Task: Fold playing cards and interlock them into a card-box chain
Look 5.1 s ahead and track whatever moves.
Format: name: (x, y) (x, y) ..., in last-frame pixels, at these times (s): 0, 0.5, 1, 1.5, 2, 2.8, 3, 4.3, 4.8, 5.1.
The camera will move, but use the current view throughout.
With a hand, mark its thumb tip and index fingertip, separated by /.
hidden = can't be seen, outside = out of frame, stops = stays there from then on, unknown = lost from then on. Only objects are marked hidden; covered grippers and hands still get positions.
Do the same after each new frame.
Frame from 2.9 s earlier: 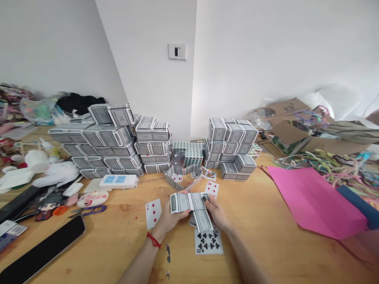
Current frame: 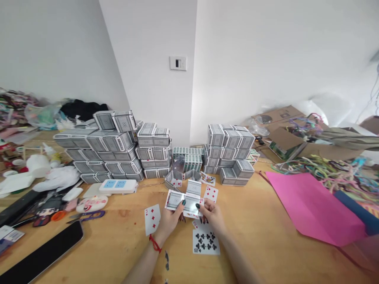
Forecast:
folded interlocked playing-card piece: (187, 201) (188, 205) (193, 209) (192, 210) (186, 202) (185, 205) (185, 205) (186, 199) (188, 208) (185, 207)
left hand: (184, 204)/(185, 208) (189, 210)/(191, 209) (193, 216)/(194, 222) (191, 215)/(193, 221) (186, 206)/(186, 213) (189, 209)/(186, 221) (189, 209)/(186, 221) (185, 203)/(186, 210) (181, 203)/(183, 197) (181, 202)/(182, 197)
right hand: (198, 205)/(200, 210) (199, 204)/(200, 212) (200, 203)/(199, 208) (197, 205)/(195, 207) (199, 204)/(196, 204) (197, 206)/(197, 214) (198, 207)/(198, 209) (201, 204)/(195, 206) (213, 202)/(216, 189) (211, 202)/(216, 189)

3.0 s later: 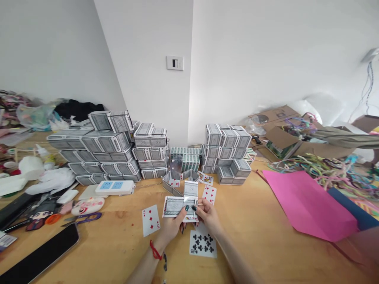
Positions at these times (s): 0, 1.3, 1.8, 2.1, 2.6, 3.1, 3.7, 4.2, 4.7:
folded interlocked playing-card piece: (182, 205) (184, 199) (185, 208) (183, 207) (183, 208) (176, 203) (175, 202) (176, 204) (177, 205)
six of diamonds card: (209, 194) (209, 194) (209, 194) (209, 196) (208, 198) (207, 198) (207, 197) (205, 196) (203, 203)
left hand: (187, 209)/(184, 221) (183, 203)/(183, 210) (179, 203)/(180, 197) (179, 202)/(180, 197) (185, 209)/(181, 198) (179, 203)/(175, 191) (178, 202)/(174, 194) (181, 204)/(177, 194) (180, 205)/(177, 196)
right hand: (195, 207)/(196, 209) (199, 204)/(193, 206) (210, 202)/(213, 189) (209, 202)/(214, 189) (207, 205)/(210, 191) (206, 208)/(213, 191) (211, 194)/(213, 196) (211, 199)/(210, 199) (208, 202)/(208, 207)

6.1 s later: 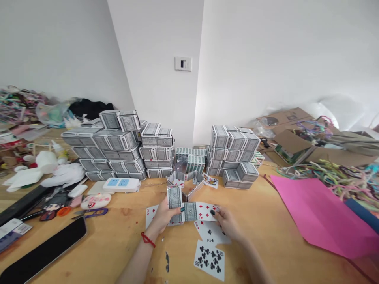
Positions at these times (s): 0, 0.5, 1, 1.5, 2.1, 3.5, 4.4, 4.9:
right hand: (211, 210)/(215, 218) (209, 212)/(214, 220) (208, 213)/(213, 220) (205, 213)/(211, 221) (203, 212)/(208, 221) (203, 210)/(203, 218) (204, 211)/(204, 220) (204, 213)/(209, 222)

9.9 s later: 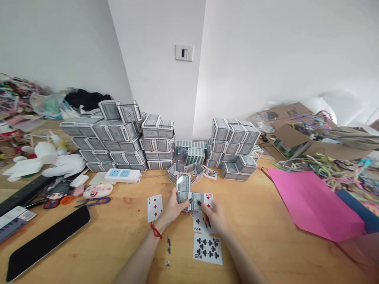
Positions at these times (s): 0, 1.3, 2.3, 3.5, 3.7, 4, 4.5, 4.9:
folded interlocked playing-card piece: (188, 196) (188, 197) (188, 197) (193, 196) (194, 196) (193, 194) (196, 197) (196, 197)
left hand: (190, 200)/(185, 191) (190, 201)/(184, 193) (190, 201)/(185, 194) (195, 202)/(191, 194) (197, 204)/(193, 194) (195, 200)/(190, 192) (198, 204)/(193, 194) (199, 203)/(193, 194)
right hand: (200, 201)/(205, 210) (202, 201)/(203, 205) (202, 202)/(203, 207) (205, 198)/(208, 187) (203, 200)/(209, 187) (213, 194)/(206, 186) (215, 193)/(202, 189) (214, 193)/(202, 189)

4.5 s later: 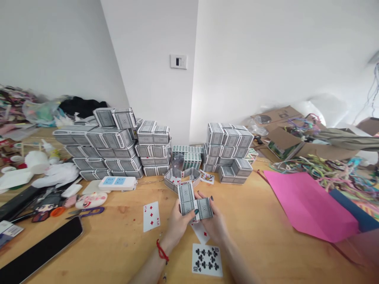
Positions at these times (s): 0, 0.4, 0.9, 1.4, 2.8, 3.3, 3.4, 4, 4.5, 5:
folded interlocked playing-card piece: (193, 203) (193, 203) (190, 200) (193, 202) (177, 199) (180, 202) (180, 202) (179, 201) (178, 201) (176, 197)
two of clubs card: (199, 233) (199, 233) (199, 233) (199, 233) (199, 233) (202, 223) (202, 223) (198, 221) (200, 223) (200, 218)
left hand: (195, 210)/(190, 200) (196, 209)/(190, 200) (193, 207)/(187, 199) (195, 209)/(189, 199) (175, 196)/(178, 191) (174, 196)/(178, 195) (174, 196)/(178, 195) (173, 195)/(177, 195) stops
right hand: (212, 198)/(198, 194) (211, 198)/(199, 195) (208, 200)/(198, 199) (212, 199)/(200, 196) (199, 224)/(198, 200) (207, 237)/(198, 205) (208, 236)/(198, 207) (202, 238)/(197, 205) (202, 237)/(203, 211) (203, 212)/(206, 204)

